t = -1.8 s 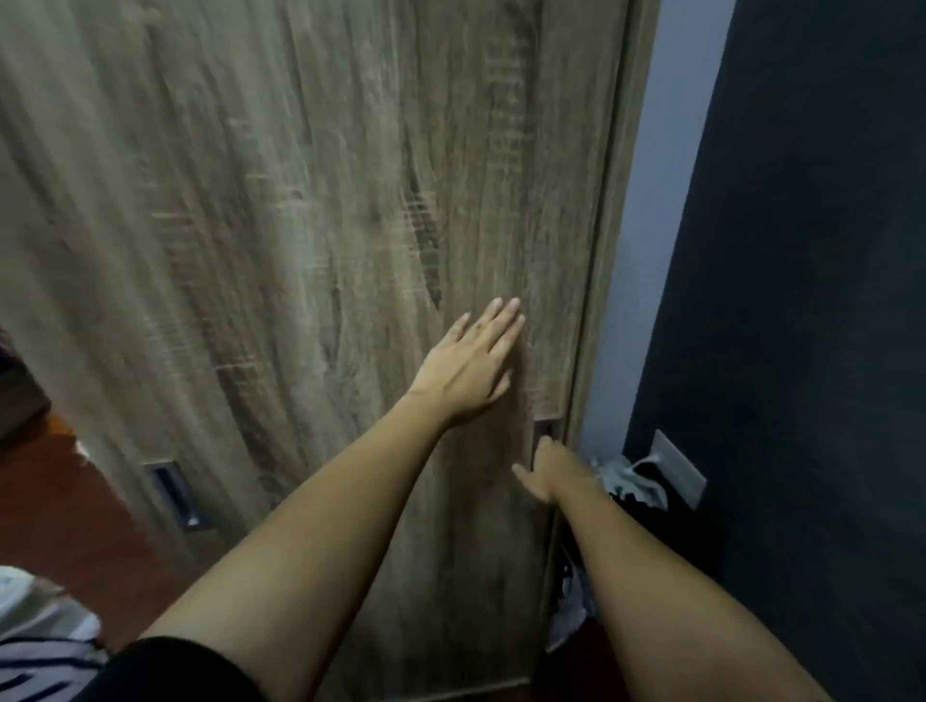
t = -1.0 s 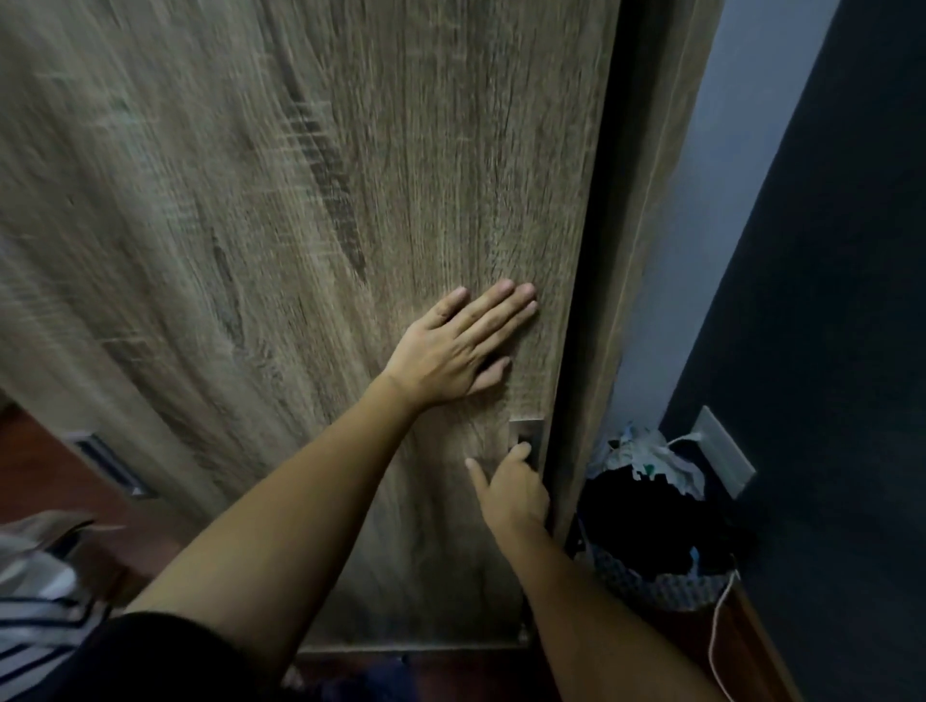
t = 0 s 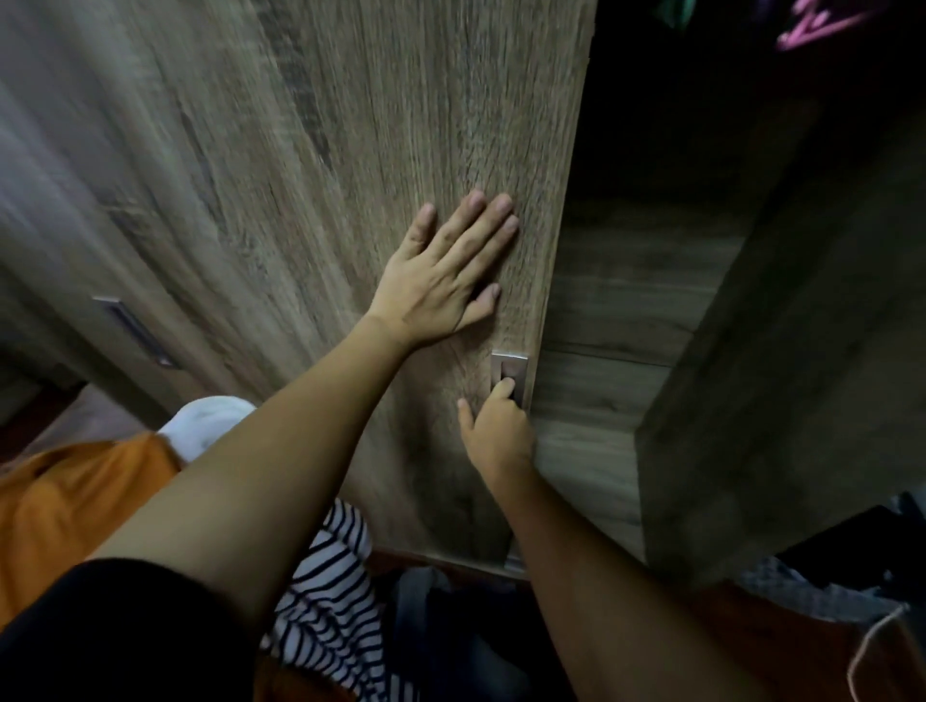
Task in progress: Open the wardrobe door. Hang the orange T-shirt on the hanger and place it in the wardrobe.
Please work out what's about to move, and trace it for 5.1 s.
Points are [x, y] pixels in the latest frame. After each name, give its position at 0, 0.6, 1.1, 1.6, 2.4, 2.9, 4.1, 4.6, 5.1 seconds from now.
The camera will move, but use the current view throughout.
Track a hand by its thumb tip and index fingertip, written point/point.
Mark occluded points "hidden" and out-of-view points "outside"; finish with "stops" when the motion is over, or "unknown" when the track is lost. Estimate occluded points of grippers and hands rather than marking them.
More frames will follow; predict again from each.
wooden sliding wardrobe door: [333, 217] [179, 218] [143, 228] outside stops
orange T-shirt: [72, 514] [72, 514] [72, 514] [72, 514] outside [152, 486] [467, 497] [478, 459] [529, 454]
left hand: [499, 278]/[513, 213] [345, 262]/[330, 198] [310, 259]/[301, 195] [85, 446]/[39, 381] outside [32, 386]/[17, 282] [397, 314]/[393, 307] [202, 225]/[238, 193] [284, 226]/[309, 241]
right hand: [469, 394]/[508, 377] [349, 384]/[388, 363] [328, 391]/[366, 363] [210, 428]/[227, 425] outside unknown

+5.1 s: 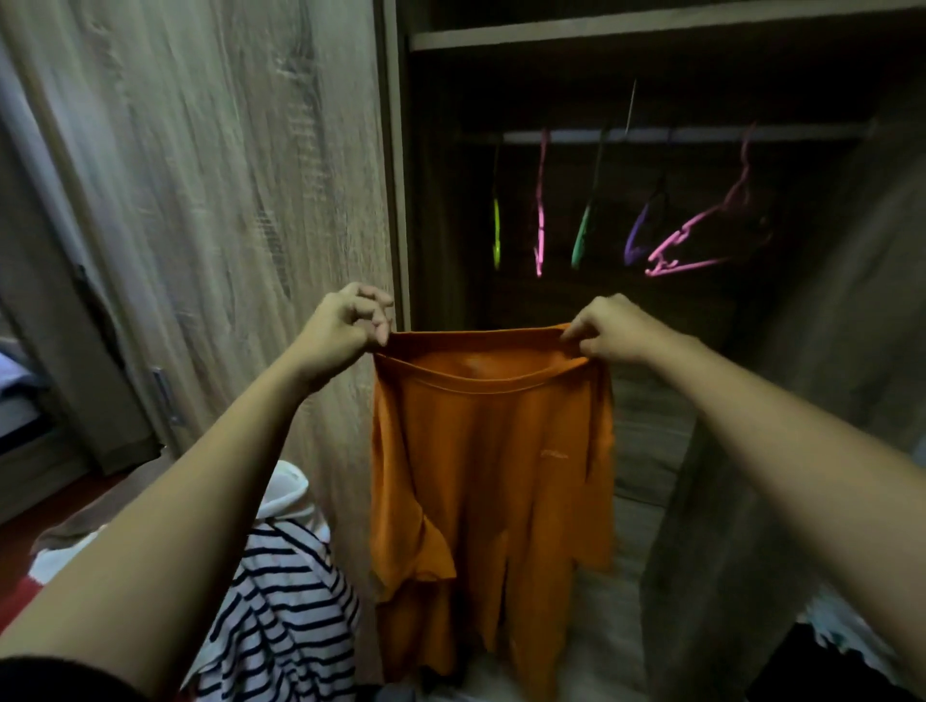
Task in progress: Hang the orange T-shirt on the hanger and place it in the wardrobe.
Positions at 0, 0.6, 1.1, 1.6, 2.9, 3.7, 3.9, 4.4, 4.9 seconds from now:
orange T-shirt: [492, 492] [503, 496] [577, 448] [602, 415] [539, 499] [518, 546] [531, 529] [554, 506] [582, 512]
lime green plastic hanger: [496, 232] [496, 232] [496, 232] [503, 209] [386, 371] [470, 375] [457, 358] [467, 347] [556, 365]
left hand: [374, 337]/[386, 344] [417, 347]/[428, 341] [488, 273]/[475, 254] [513, 228]/[491, 209] [274, 419]/[279, 421] [367, 394]/[367, 392] [437, 468]/[436, 438] [496, 488]/[503, 440] [425, 468]/[428, 475]
right hand: [582, 340]/[560, 333] [569, 337]/[549, 325] [593, 304]/[560, 289] [618, 279]/[583, 265] [569, 358]/[554, 321] [467, 327]/[493, 327] [453, 308]/[483, 315] [470, 283]/[496, 300] [559, 334]/[595, 333]

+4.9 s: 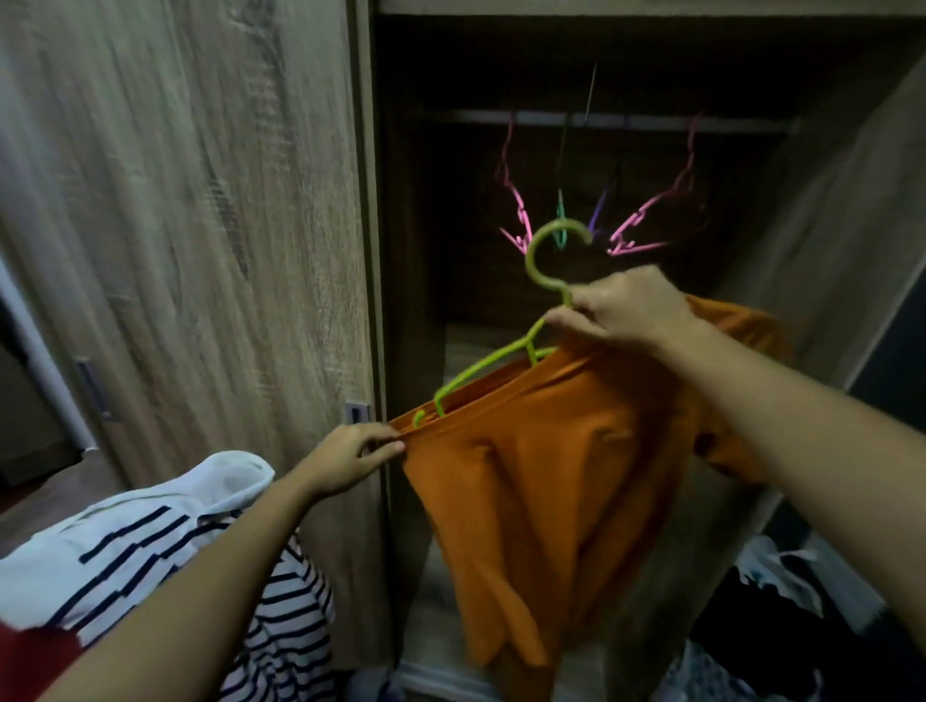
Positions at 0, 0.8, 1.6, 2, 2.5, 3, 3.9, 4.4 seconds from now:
orange T-shirt: [557, 478] [544, 514] [480, 510] [467, 486] [427, 466] [441, 464] [467, 477] [461, 478]
lime green plastic hanger: [538, 337] [542, 357] [495, 335] [463, 314] [422, 288] [405, 300] [480, 290] [479, 288]
left hand: [408, 445]/[411, 452] [445, 392]/[445, 407] [410, 343]/[392, 350] [371, 322]/[376, 329] [338, 304]/[340, 308] [321, 325]/[325, 330] [349, 328]/[350, 340] [337, 309]/[338, 330]
right hand: [547, 306]/[573, 307] [547, 321]/[563, 335] [549, 351]/[571, 350] [557, 352]/[570, 325] [614, 352]/[607, 361] [645, 291]/[628, 288] [584, 300]/[579, 321] [578, 308]/[572, 305]

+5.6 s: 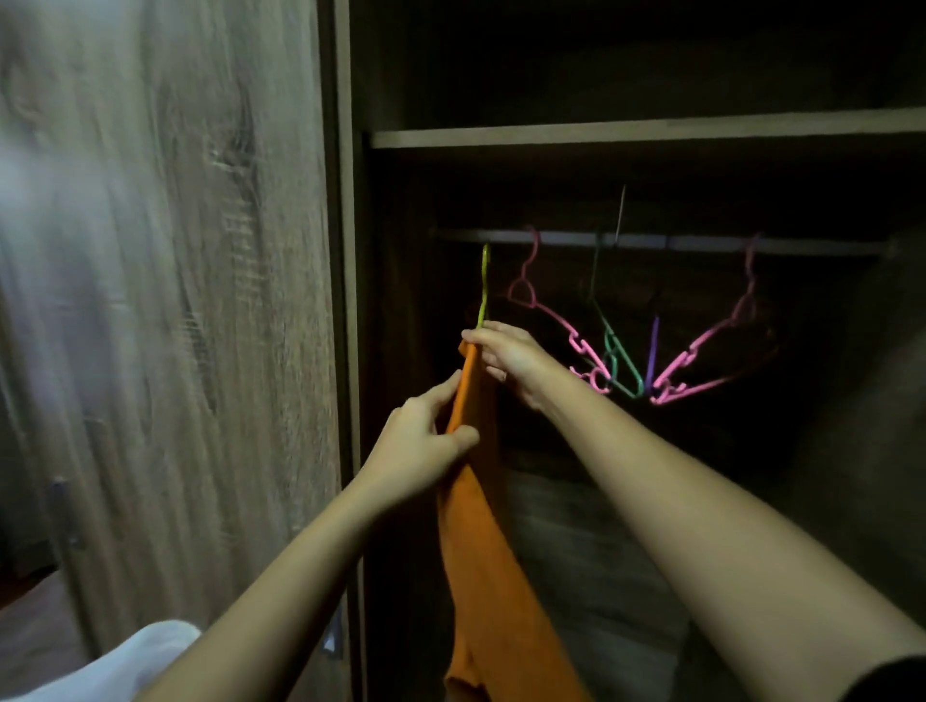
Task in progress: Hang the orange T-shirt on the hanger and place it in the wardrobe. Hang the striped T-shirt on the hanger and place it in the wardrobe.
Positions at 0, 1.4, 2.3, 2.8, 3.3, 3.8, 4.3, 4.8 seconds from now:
lime green plastic hanger: [482, 311] [470, 281] stops
white and navy striped T-shirt: [116, 669] [116, 669] outside outside outside outside outside outside
left hand: [477, 423]/[466, 355] [373, 476]/[346, 424] outside outside outside [184, 558]/[214, 496] [244, 550]/[247, 537] [210, 458]/[238, 428]
right hand: [454, 333]/[465, 328] [374, 370]/[365, 361] [135, 652]/[168, 613] [198, 610]/[207, 588] [15, 490]/[35, 480] [208, 352]/[192, 347] [559, 409]/[549, 396] [583, 492]/[553, 478]

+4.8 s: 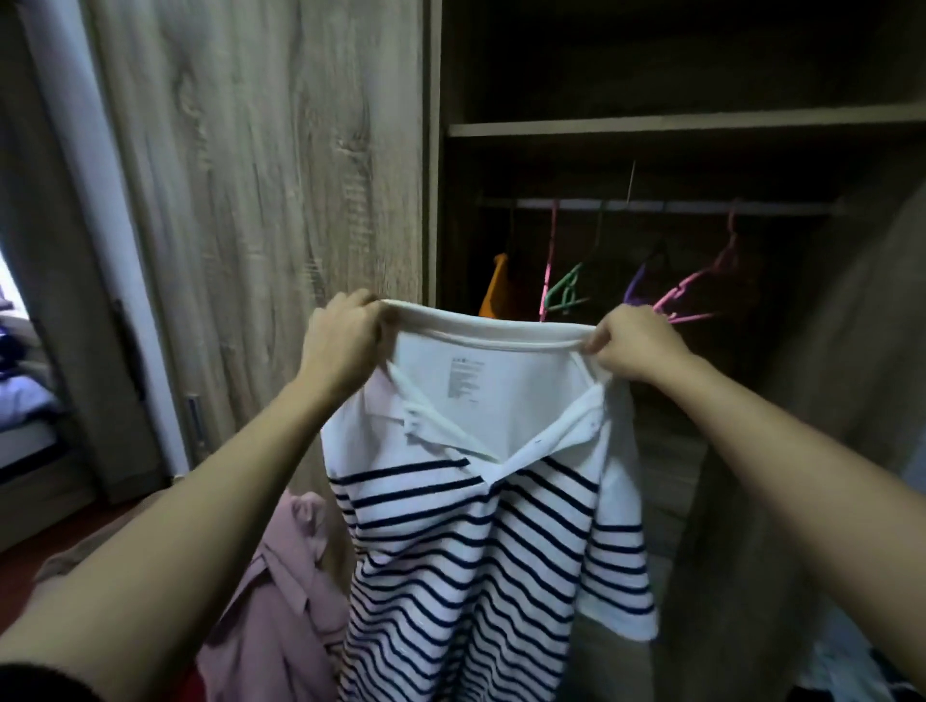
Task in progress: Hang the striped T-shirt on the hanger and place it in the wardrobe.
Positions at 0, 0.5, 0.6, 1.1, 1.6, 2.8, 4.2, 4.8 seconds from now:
white and navy striped T-shirt: [477, 514] [486, 530] [498, 529] [527, 516] [630, 441] [595, 508] [602, 528] [620, 553]
pink plastic hanger: [548, 275] [548, 275] [548, 275] [548, 275] [548, 275] [486, 359] [509, 383] [608, 408]
left hand: [374, 328]/[384, 314] [374, 371]/[384, 367] [377, 363]/[389, 364] [434, 377]/[444, 381] [527, 268]/[510, 259] [453, 362]/[438, 378] [522, 506]/[522, 481] [467, 502]/[485, 471]
right hand: [598, 354]/[578, 350] [609, 397]/[599, 397] [612, 386]/[598, 388] [658, 370]/[618, 373] [607, 321]/[593, 324] [608, 380]/[586, 373] [515, 336]/[547, 350] [623, 352]/[655, 373]

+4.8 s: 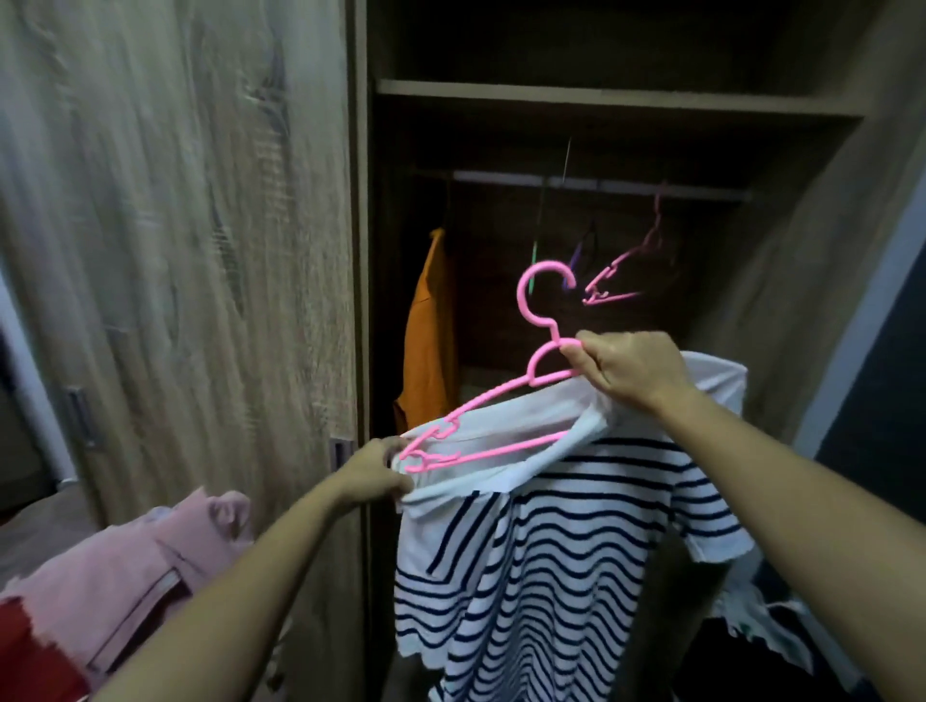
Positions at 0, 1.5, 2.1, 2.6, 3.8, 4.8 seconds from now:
white and navy striped T-shirt: [564, 536] [457, 532] [459, 513] [449, 521] [474, 434] [488, 353]
pink plastic hanger: [550, 391] [456, 349] [462, 318] [463, 323] [502, 248] [493, 214]
left hand: [409, 492]/[426, 459] [378, 362]/[379, 349] [364, 345]/[349, 354] [359, 347]/[361, 350] [503, 318]/[503, 301] [509, 272]/[502, 239]
right hand: [566, 334]/[593, 354] [550, 360]/[553, 345] [579, 326]/[581, 346] [561, 339]/[563, 347] [484, 267]/[480, 271] [486, 233]/[485, 241]

